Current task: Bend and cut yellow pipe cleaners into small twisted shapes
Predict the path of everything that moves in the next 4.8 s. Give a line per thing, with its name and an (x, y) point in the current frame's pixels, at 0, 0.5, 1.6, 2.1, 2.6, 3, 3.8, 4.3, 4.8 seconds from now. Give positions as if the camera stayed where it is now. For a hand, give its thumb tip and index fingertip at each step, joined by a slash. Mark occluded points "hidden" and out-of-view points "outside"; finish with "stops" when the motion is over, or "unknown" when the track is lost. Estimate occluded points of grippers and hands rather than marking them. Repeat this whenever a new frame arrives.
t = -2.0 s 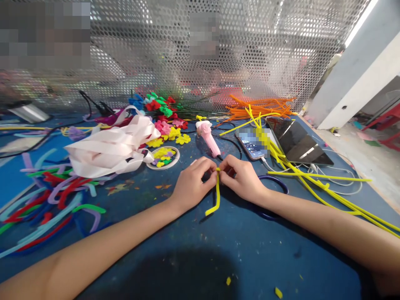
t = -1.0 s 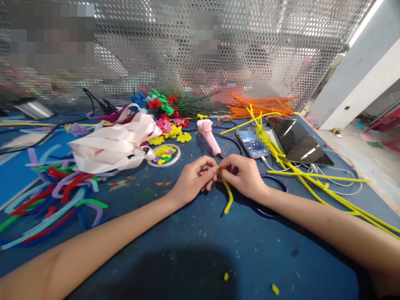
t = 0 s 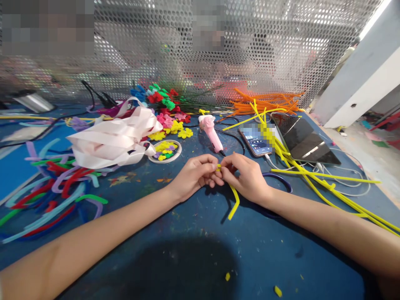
short yellow pipe cleaner: (235, 193) (236, 185) (236, 187) (232, 184) (217, 188) (219, 186) (227, 198) (218, 188) (216, 178)
left hand: (220, 166)/(217, 169) (219, 162)/(218, 165) (217, 169)/(213, 169) (221, 168)/(220, 164) (217, 166)/(218, 169) (217, 163)/(217, 164) (220, 173)/(220, 172) (220, 168)/(222, 167) (213, 158)/(206, 154)
right hand: (223, 169)/(222, 170) (223, 164)/(222, 165) (221, 168)/(217, 170) (222, 162)/(220, 164) (219, 164)/(222, 167) (218, 165)/(219, 169) (217, 174)/(219, 179) (221, 171)/(223, 177) (221, 177)/(208, 172)

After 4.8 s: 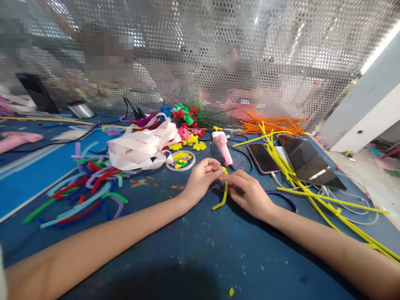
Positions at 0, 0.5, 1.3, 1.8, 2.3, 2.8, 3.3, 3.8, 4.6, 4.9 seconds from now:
short yellow pipe cleaner: (226, 190) (229, 175) (229, 177) (230, 179) (230, 184) (231, 192) (234, 196) (236, 192) (231, 182) (233, 177)
left hand: (225, 171)/(219, 167) (224, 172)/(209, 167) (226, 175)/(211, 171) (226, 178)/(213, 180) (229, 178)/(213, 174) (232, 185)/(216, 177) (235, 192)/(218, 184) (232, 193)/(218, 193) (230, 181)/(217, 179) (229, 181)/(228, 182)
right hand: (230, 189)/(219, 183) (232, 179)/(233, 196) (232, 181)/(237, 199) (232, 182)/(238, 200) (233, 176)/(229, 173) (237, 176)/(231, 174) (239, 182)/(237, 187) (242, 177)/(244, 182) (237, 180)/(231, 181) (240, 180)/(239, 182)

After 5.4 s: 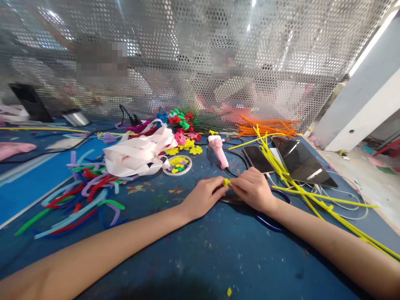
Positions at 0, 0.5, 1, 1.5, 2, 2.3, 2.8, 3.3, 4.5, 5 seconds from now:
short yellow pipe cleaner: (227, 182) (226, 185) (223, 180) (226, 183) (226, 188) (225, 188) (225, 190) (225, 185) (220, 152) (230, 161)
blue-handled scissors: (264, 210) (264, 210) (264, 210) (264, 210) (264, 210) (264, 210) (264, 210) (264, 210) (278, 191) (235, 201)
left hand: (229, 187)/(226, 194) (229, 185)/(220, 195) (226, 181)/(224, 190) (226, 184)/(220, 194) (226, 188)/(217, 199) (228, 190)/(222, 199) (227, 186)/(218, 196) (227, 187)/(219, 196) (205, 168)/(211, 173) (213, 179)/(212, 188)
right hand: (231, 184)/(232, 186) (230, 190)/(236, 193) (228, 186)/(228, 184) (226, 189)/(230, 188) (228, 195)/(232, 199) (229, 197)/(230, 203) (228, 195)/(229, 201) (230, 188)/(234, 197) (279, 201)/(287, 192) (220, 211)/(240, 203)

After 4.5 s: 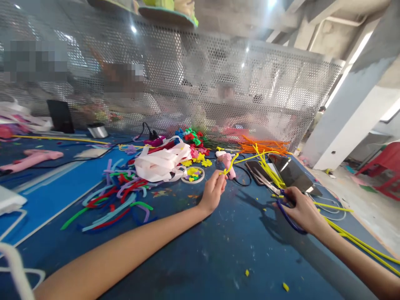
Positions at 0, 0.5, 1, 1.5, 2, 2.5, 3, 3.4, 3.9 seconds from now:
short yellow pipe cleaner: (231, 164) (240, 171) (239, 179) (238, 188) (233, 188) (263, 175) (289, 163) stops
blue-handled scissors: (279, 194) (247, 200) (258, 200) (269, 216) (272, 216) stops
left hand: (224, 174)/(227, 180) (232, 182)/(229, 190) (233, 185)/(229, 196) (196, 166)/(195, 167) (190, 166)/(195, 166) (185, 160)/(187, 158) (232, 195)/(239, 190) (236, 199)/(241, 199) (242, 217)/(237, 208)
right hand: (279, 202)/(285, 196) (237, 208)/(250, 204) (249, 201)/(261, 210) (278, 229)/(271, 212) (240, 187)/(237, 188) (288, 161)/(282, 159) (268, 162)/(268, 163) (266, 178)/(261, 170) (274, 176)/(277, 174)

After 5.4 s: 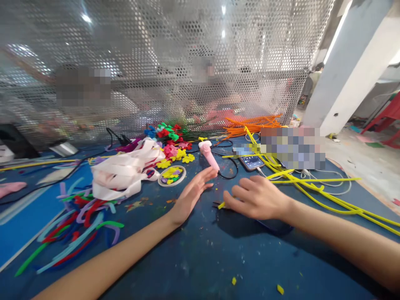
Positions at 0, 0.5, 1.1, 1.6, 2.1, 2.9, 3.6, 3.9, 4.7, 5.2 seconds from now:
long yellow pipe cleaner: (269, 178) (242, 187) (243, 187) (243, 183) (251, 176) (239, 182) (242, 183) (254, 172) (260, 190) (262, 191)
left hand: (200, 182)/(214, 169) (185, 168)/(210, 158) (195, 172)/(223, 165) (206, 175)/(222, 160) (225, 204)/(228, 180) (187, 171)/(221, 166) (210, 202)/(225, 174) (215, 190)/(219, 184) (211, 185)/(210, 185) (208, 179)/(209, 182)
right hand: (232, 201)/(228, 197) (207, 211)/(209, 212) (206, 211)/(213, 209) (208, 214)/(218, 214) (213, 196)/(225, 195) (213, 206)/(215, 208) (210, 211)/(218, 212) (216, 189)/(221, 191) (210, 189)/(213, 184) (213, 184)/(215, 186)

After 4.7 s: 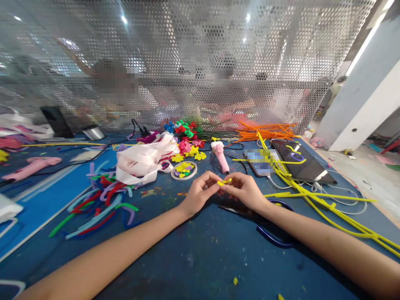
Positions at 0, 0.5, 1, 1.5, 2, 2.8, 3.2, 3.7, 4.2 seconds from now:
long yellow pipe cleaner: (270, 196) (271, 198) (273, 195) (267, 190) (263, 179) (263, 185) (271, 188) (269, 190) (270, 192)
left hand: (222, 184)/(221, 184) (219, 178)/(219, 181) (217, 189)/(224, 185) (221, 187)/(217, 197) (225, 183)/(222, 193) (222, 179)/(222, 181) (234, 177)/(233, 179) (233, 179)/(234, 178) (232, 181)/(230, 182)
right hand: (222, 188)/(223, 184) (224, 183)/(225, 186) (222, 186)/(228, 194) (229, 188)/(224, 189) (230, 187)/(231, 192) (223, 187)/(226, 185) (232, 175)/(234, 175) (232, 175)/(232, 175) (229, 178)/(233, 181)

